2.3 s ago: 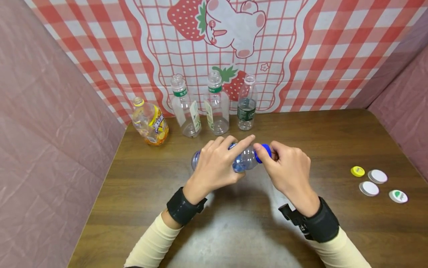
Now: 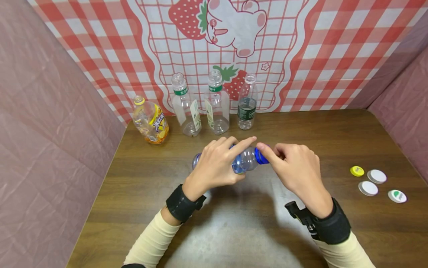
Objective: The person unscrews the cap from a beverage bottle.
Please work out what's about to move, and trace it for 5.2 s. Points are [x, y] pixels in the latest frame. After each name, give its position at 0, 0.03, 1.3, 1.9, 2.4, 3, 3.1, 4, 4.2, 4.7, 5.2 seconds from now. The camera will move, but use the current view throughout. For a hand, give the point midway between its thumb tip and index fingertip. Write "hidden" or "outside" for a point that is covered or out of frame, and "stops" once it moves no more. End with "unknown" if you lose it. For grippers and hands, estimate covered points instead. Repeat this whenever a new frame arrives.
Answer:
clear blue plastic bottle: [229, 160] [229, 160] [231, 162] [228, 159] [232, 162] [229, 158] [229, 158] [232, 161] [232, 161] [229, 159] [222, 152]
blue bottle cap: [262, 156] [262, 156] [261, 151] [262, 152] [263, 154] [291, 148] [312, 147] [365, 159] stops
left hand: [254, 156] [254, 156] [252, 156] [252, 155] [251, 157] [248, 152] [247, 151] [250, 154] [251, 154] [248, 152] [239, 143]
right hand: [273, 157] [272, 157] [269, 146] [264, 154] [263, 155] [291, 150] [310, 149] [364, 159] [364, 159] [340, 149] [255, 161]

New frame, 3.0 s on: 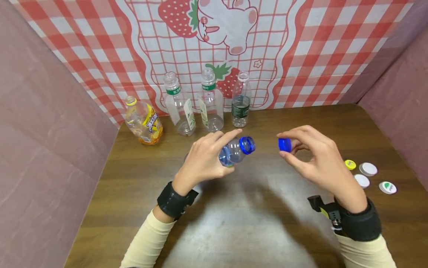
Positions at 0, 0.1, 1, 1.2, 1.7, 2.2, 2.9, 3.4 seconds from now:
clear blue plastic bottle: [224, 157] [224, 156] [227, 160] [227, 160] [224, 158] [217, 151] [244, 133] [274, 109]
blue bottle cap: [285, 144] [305, 143] [357, 154] stops
left hand: [242, 150] [242, 149] [245, 152] [245, 152] [243, 150] [233, 141] [258, 123] [285, 97]
right hand: [285, 147] [304, 146] [356, 153] [356, 153] [332, 144] [250, 159] [258, 163] [267, 162]

